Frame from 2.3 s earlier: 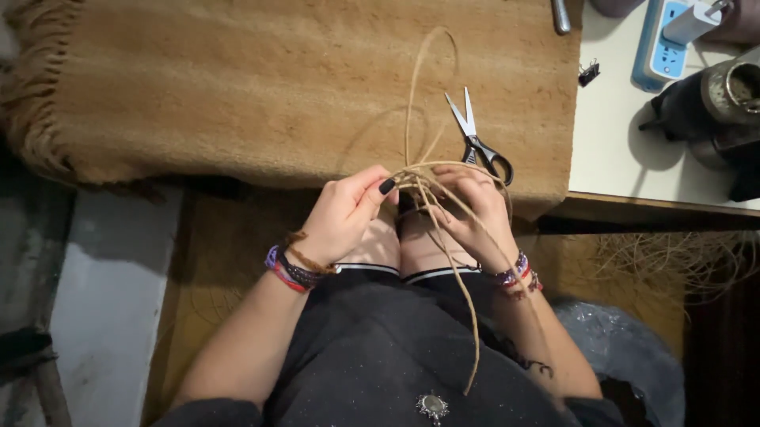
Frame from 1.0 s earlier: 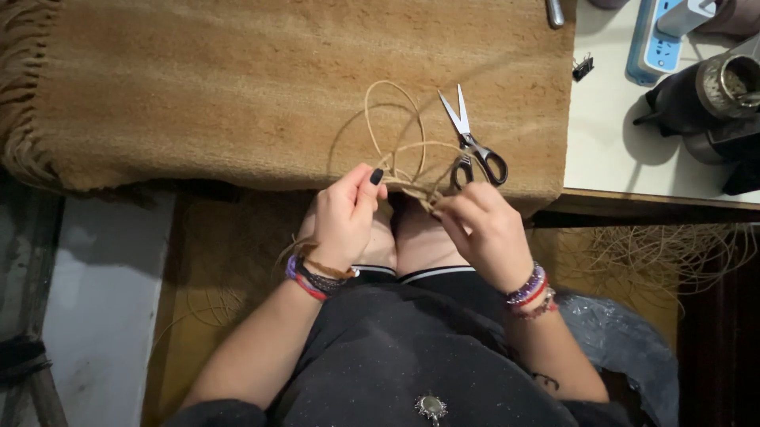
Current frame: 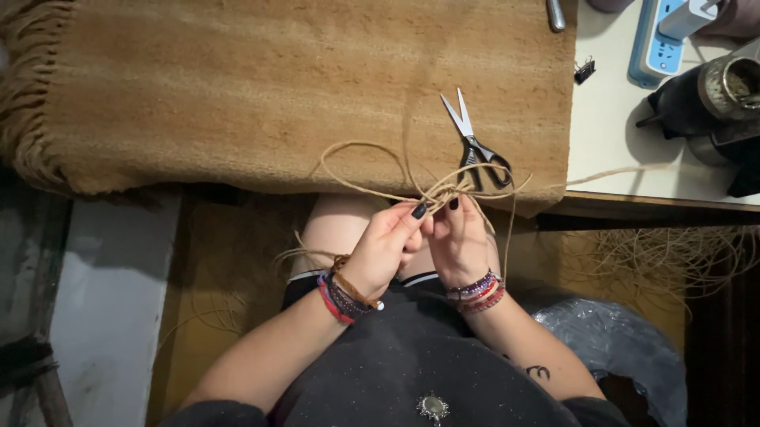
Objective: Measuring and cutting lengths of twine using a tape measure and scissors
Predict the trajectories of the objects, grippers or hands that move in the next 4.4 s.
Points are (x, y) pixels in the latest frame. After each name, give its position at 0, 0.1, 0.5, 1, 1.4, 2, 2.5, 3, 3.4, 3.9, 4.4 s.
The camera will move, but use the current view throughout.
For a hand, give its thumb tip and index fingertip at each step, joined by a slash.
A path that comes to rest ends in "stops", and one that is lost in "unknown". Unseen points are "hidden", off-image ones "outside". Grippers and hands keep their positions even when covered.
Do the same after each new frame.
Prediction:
bunch of tan twine: (439, 195) (439, 193) (430, 197) (430, 195) (433, 193) (418, 189) (400, 184) (398, 184) (400, 186) stops
left hand: (419, 206)/(432, 229) (416, 204)/(428, 225) (382, 184)/(397, 203) (373, 173)/(389, 186) (380, 177)/(391, 187) (347, 164)/(359, 184) (324, 170)/(336, 185) (327, 168)/(338, 182) (330, 174)/(344, 189) (325, 174)/(335, 190) (339, 180)/(349, 200)
right hand: (451, 196)/(442, 196) (453, 193)/(444, 193) (454, 235)/(456, 232) (491, 213)/(490, 209) (443, 237)/(415, 208) (472, 187)/(460, 174) (486, 186)/(480, 165) (496, 187)/(486, 174) (491, 184)/(483, 181) (504, 188)/(500, 165) (469, 200)/(467, 172)

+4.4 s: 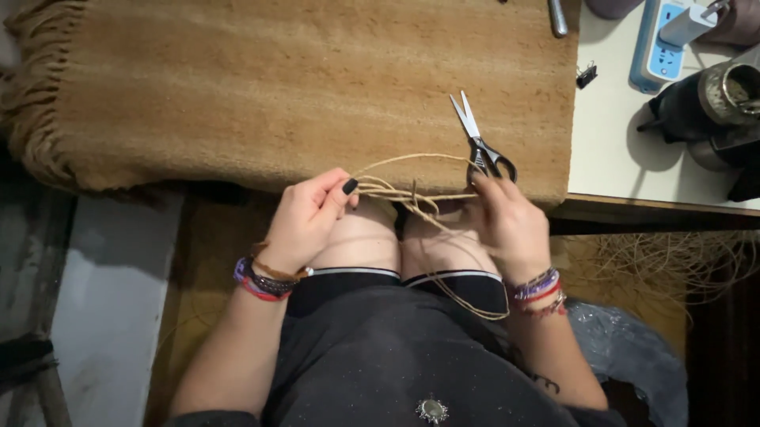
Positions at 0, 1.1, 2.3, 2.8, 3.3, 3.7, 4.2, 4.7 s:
bunch of tan twine: (406, 196) (411, 188) (396, 215) (408, 245) (398, 229) (444, 274) (429, 223) (393, 194)
left hand: (348, 183)/(357, 202) (353, 178)/(362, 197) (336, 203)/(342, 206) (400, 245)/(397, 245) (345, 229)/(350, 226) (443, 267)/(454, 211) (414, 231)/(411, 240) (374, 206)/(377, 213)
right hand: (474, 205)/(472, 177) (441, 221)/(434, 184) (498, 216)/(497, 191) (426, 249)/(424, 246) (475, 238)/(472, 241) (434, 252)/(444, 257) (479, 190)/(492, 155) (489, 188)/(506, 164)

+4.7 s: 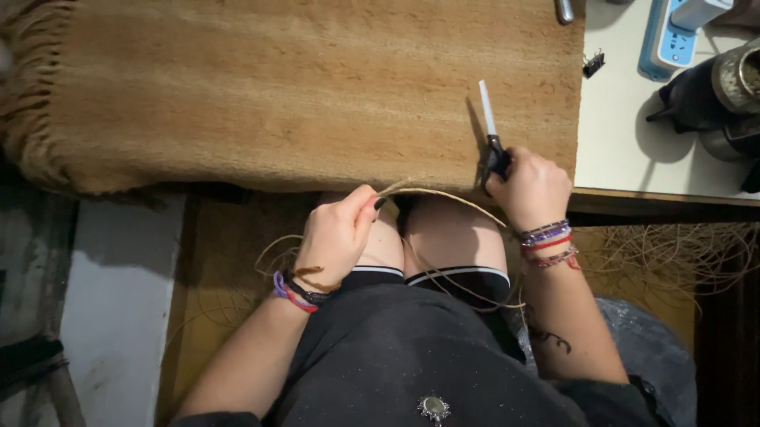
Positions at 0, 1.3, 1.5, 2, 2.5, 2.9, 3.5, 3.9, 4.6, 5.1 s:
bunch of tan twine: (392, 192) (347, 154) (335, 147) (367, 164) (417, 178) (410, 179) (361, 145) (383, 161) (397, 196) (398, 214)
black-handled scissors: (493, 140) (390, 83) (430, 60) (418, 53) (379, 138) (439, 44) (413, 202) (422, 194) (430, 197) (422, 202)
left hand: (373, 206)/(376, 212) (323, 172)/(321, 179) (316, 163)/(314, 170) (349, 178)/(350, 183) (405, 183)/(415, 189) (387, 189)/(397, 184) (339, 165)/(347, 169) (364, 180)/(368, 203) (383, 209)/(383, 238) (384, 222)/(385, 230)
right hand: (491, 183)/(509, 158) (414, 111)/(399, 102) (427, 78)/(426, 63) (417, 77)/(429, 53) (385, 160)/(385, 134) (437, 83)/(436, 61) (412, 241)/(406, 224) (410, 234)/(408, 205) (434, 241)/(413, 218) (420, 240)/(408, 219)

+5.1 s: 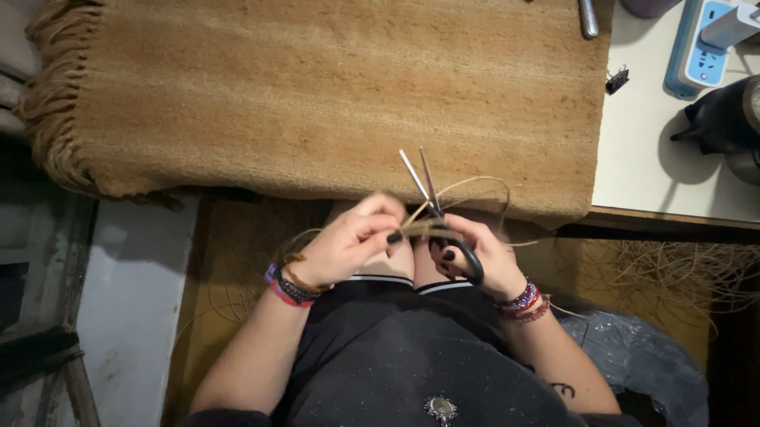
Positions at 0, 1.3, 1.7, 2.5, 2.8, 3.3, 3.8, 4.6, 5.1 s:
bunch of tan twine: (411, 227) (436, 235) (363, 245) (339, 236) (284, 216) hidden hidden hidden hidden
black-handled scissors: (436, 215) (507, 100) stops
yellow tape measure: hidden hidden hidden hidden (397, 207) (386, 217) (420, 262) (416, 271) (407, 262)
single strand of tan twine: hidden hidden (547, 238) (493, 256) (434, 244) (405, 229) (486, 261) (450, 258) (441, 271)
left hand: (397, 234)/(398, 242) (422, 250)/(417, 270) (457, 249)/(459, 251) (447, 248)/(452, 243) (349, 209)/(346, 210) (359, 220)/(370, 207) (384, 267)/(388, 260) (432, 282)/(433, 267) (428, 274)/(432, 267)
right hand: (433, 253)/(421, 231) (467, 228)/(452, 189) (559, 248)/(547, 236) (506, 267)/(497, 270) (438, 251)/(432, 250) (402, 233)/(403, 231) (490, 269)/(486, 272) (456, 274)/(450, 289) (447, 281)/(442, 295)

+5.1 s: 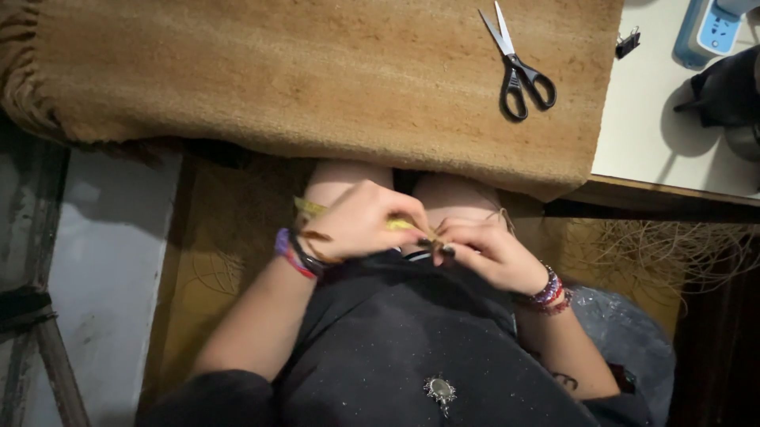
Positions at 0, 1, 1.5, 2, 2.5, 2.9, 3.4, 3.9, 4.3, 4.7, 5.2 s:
yellow tape measure: (404, 225) (425, 234) (442, 222) (446, 224) (399, 186) (367, 208) (437, 227) (435, 226) (443, 238) (418, 228) (463, 248)
single strand of tan twine: (437, 237) (464, 231) (450, 224) (451, 225) (407, 178) (377, 218) (436, 216) (403, 261) (443, 224) (419, 217) (476, 233)
left hand: (424, 240)/(428, 233) (389, 231)/(393, 219) (431, 215)/(447, 198) (436, 215)/(443, 203) (306, 127)/(311, 126) (266, 147)/(228, 104) (398, 211)/(394, 217) (361, 206)/(376, 184) (411, 224)/(410, 225) (312, 210)/(311, 212) (446, 240)/(445, 238)
right hand: (443, 247)/(437, 262) (480, 251)/(475, 274) (466, 252)/(449, 264) (456, 243)/(448, 263) (491, 230)/(477, 235) (496, 240)/(486, 249) (493, 227)/(480, 226) (495, 233)/(489, 243) (488, 235)/(473, 234) (520, 239)/(513, 239) (480, 244)/(470, 240)

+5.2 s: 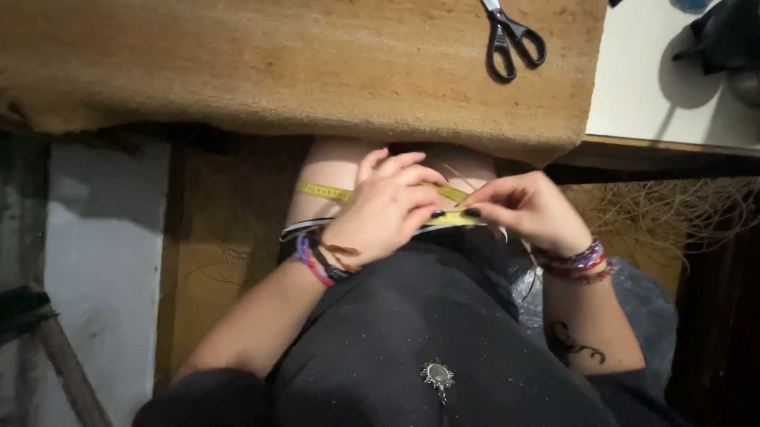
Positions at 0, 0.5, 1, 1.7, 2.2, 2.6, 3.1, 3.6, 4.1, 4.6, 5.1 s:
yellow tape measure: (451, 217) (435, 207) (428, 200) (428, 198) (396, 210) (313, 201) stops
single strand of tan twine: (468, 202) (434, 202) (425, 196) (426, 195) (411, 195) (437, 215) (439, 185) (434, 171) (436, 181) (401, 154) (449, 172)
left hand: (436, 211)/(436, 209) (359, 203)/(359, 206) (330, 198)/(330, 201) (316, 193)/(314, 198) (305, 202)/(306, 206) (421, 218)/(423, 196) (434, 172)/(449, 190) (441, 178)/(438, 169) (439, 177)/(440, 170) (278, 90)/(280, 79) (379, 171)/(393, 176)
right hand: (472, 213)/(462, 210) (503, 208)/(496, 200) (512, 207)/(505, 200) (520, 209)/(510, 203) (487, 197)/(478, 190) (447, 218)/(438, 214) (439, 192)/(423, 205) (441, 184)/(421, 202) (436, 193)/(426, 220) (531, 182)/(526, 205) (529, 186)/(522, 198)

